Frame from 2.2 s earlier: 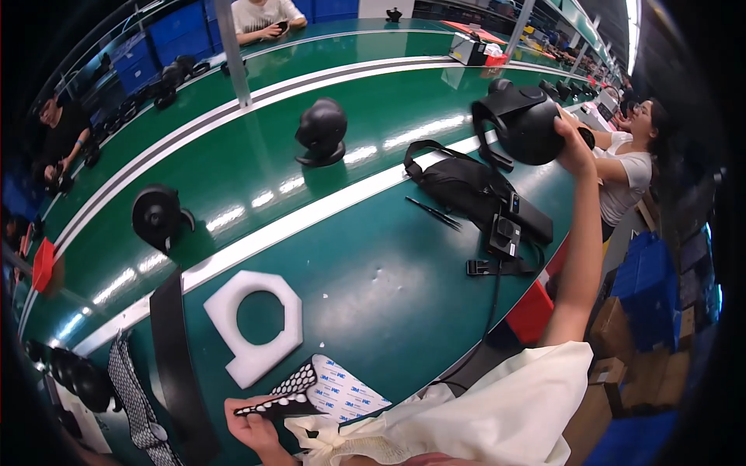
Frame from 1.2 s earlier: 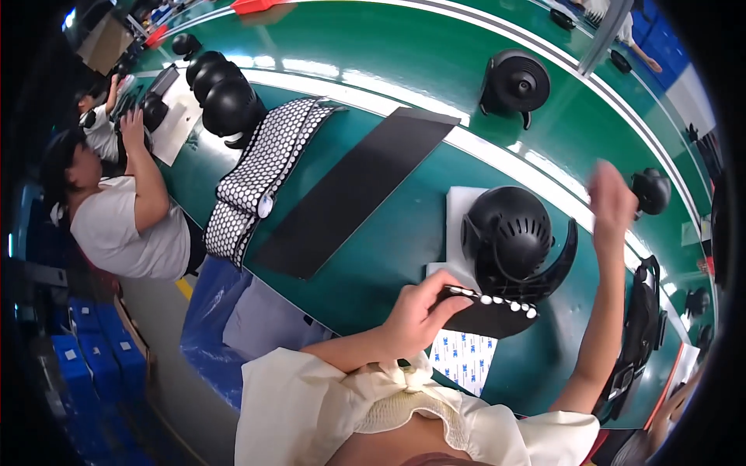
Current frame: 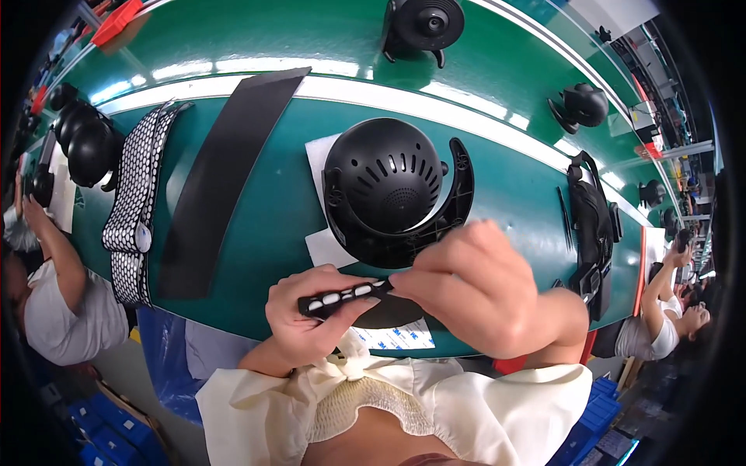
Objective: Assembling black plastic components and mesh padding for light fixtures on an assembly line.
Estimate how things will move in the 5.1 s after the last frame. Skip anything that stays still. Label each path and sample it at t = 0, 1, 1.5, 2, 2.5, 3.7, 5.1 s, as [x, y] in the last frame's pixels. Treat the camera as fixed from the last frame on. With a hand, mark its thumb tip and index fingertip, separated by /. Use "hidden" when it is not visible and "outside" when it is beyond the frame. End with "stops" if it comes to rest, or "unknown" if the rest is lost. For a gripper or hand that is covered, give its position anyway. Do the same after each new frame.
black spherical light fixture with curved base: [388, 186] [388, 186] [388, 186] [388, 186] [376, 176] [353, 171] [360, 188]
black adhesive pad sheet with 3M backing: [367, 304] [368, 283] [368, 279] [357, 280] [353, 274] [311, 259] [330, 305]
left hand: [367, 299]/[363, 284] [358, 301]/[346, 293] [357, 300]/[345, 290] [352, 296]/[346, 284] [340, 285]/[331, 277] [287, 253]/[270, 199] [343, 292]/[334, 282]
right hand: [423, 307]/[409, 274] [362, 203]/[359, 162] [362, 195]/[370, 146] [361, 206]/[345, 188] [464, 153]/[463, 144] [402, 130]/[393, 141] [382, 309]/[353, 282]

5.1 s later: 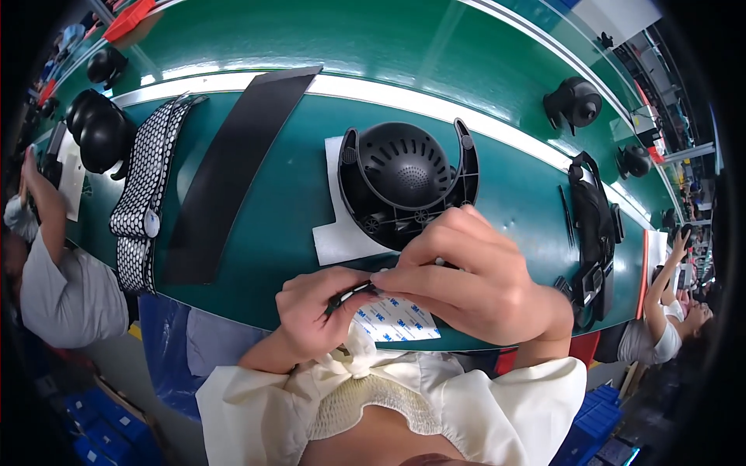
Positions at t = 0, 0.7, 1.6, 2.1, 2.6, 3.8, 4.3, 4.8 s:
black spherical light fixture with curved base: [403, 178] [374, 172] [370, 174] [388, 175] [388, 175] [395, 182] stops
black adhesive pad sheet with 3M backing: [364, 299] [396, 292] [392, 290] [389, 283] [388, 279] [378, 274] [375, 290] [384, 291]
left hand: [374, 287]/[366, 276] [375, 322]/[380, 305] [366, 317]/[377, 303] [368, 318]/[377, 295] [354, 305]/[364, 284] [350, 263]/[349, 248] [358, 285]/[345, 272] [377, 294]/[375, 278]
right hand: [419, 303]/[395, 273] [399, 229]/[391, 176] [418, 229]/[390, 193] [441, 208]/[439, 203] [431, 235]/[424, 202] [460, 260]/[416, 213] [408, 283]/[420, 269] [451, 295]/[438, 273]

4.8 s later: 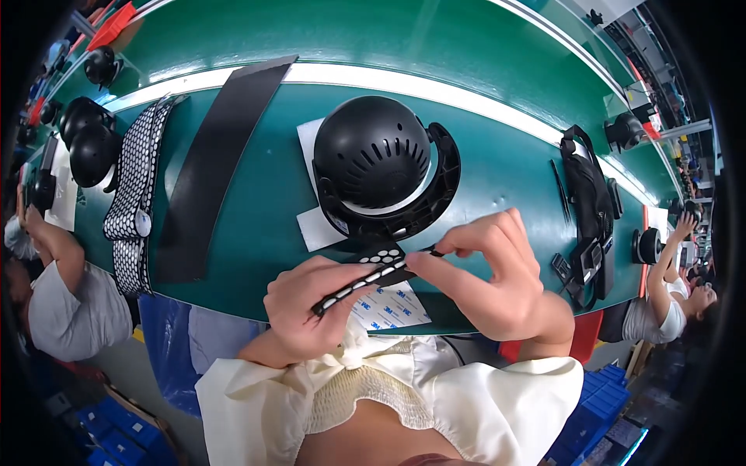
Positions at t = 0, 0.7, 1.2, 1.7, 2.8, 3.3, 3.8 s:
black adhesive pad sheet with 3M backing: [371, 277] [370, 269] [372, 268] [366, 284] [395, 270] [397, 266] [395, 275]
left hand: [364, 281]/[360, 263] [359, 275]/[354, 251] [356, 274]/[354, 254] [345, 287]/[335, 270] [368, 291]/[366, 281] [360, 286]/[368, 276] [365, 293]/[368, 284]
right hand: [442, 280]/[425, 257] [434, 270]/[433, 251] [435, 273]/[461, 244] [442, 294]/[461, 302] [430, 212]/[438, 163] [435, 213]/[435, 174] [427, 232]/[422, 233]

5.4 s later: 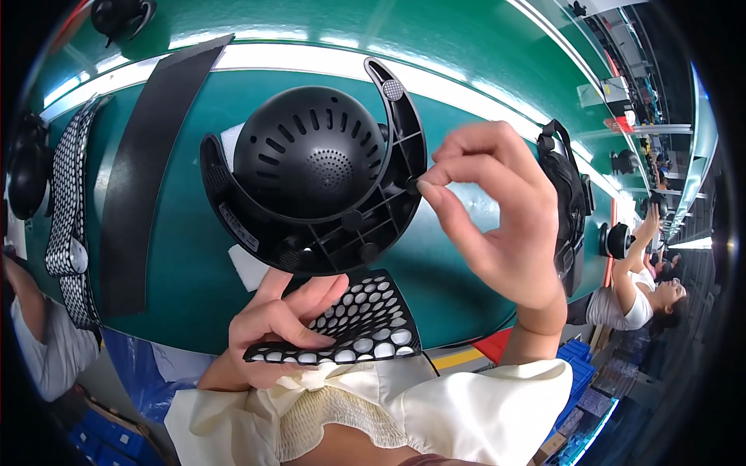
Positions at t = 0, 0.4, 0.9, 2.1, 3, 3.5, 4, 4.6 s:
black spherical light fixture with curved base: [315, 172] [314, 171] [305, 174] [388, 140] [518, 32] [601, 75] stops
black adhesive pad sheet with 3M backing: [356, 326] [353, 325] [353, 326] [320, 338] [218, 272] [182, 263] [180, 276] [178, 265]
white foam ring holder: [245, 262] [245, 262] [245, 262] [245, 262] [245, 262] [275, 196] [312, 194] [325, 200]
left hand: [324, 357]/[324, 345] [313, 352]/[314, 343] [325, 353]/[324, 341] [305, 350]/[294, 339] [177, 262]/[179, 236] [157, 264]/[143, 244] [152, 273]/[139, 245] [173, 267]/[147, 254]
right hand: [440, 193]/[440, 184] [460, 173]/[443, 170] [388, 222]/[380, 174] [473, 159]/[456, 142] [446, 51]/[457, 54] [234, 219]/[220, 183] [268, 200]/[269, 175] [272, 200]/[272, 183]

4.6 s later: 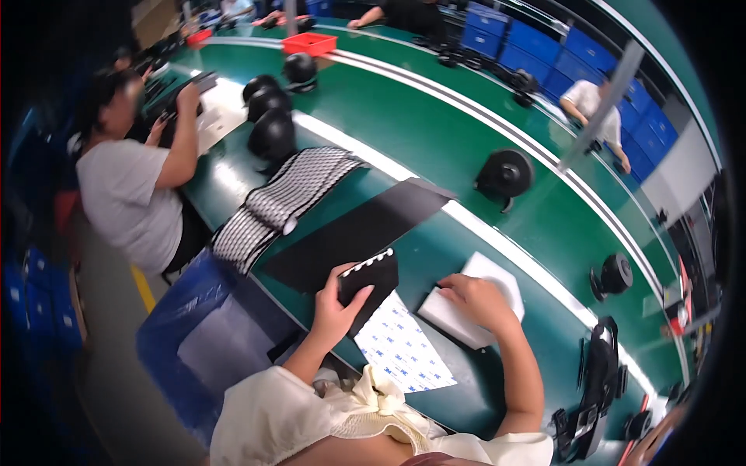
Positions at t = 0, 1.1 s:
black adhesive pad sheet with 3M backing: [371, 289] [342, 296]
left hand: [366, 288]/[355, 268] [336, 292]/[331, 276]
right hand: [443, 292]/[443, 285] [267, 144]/[248, 129]

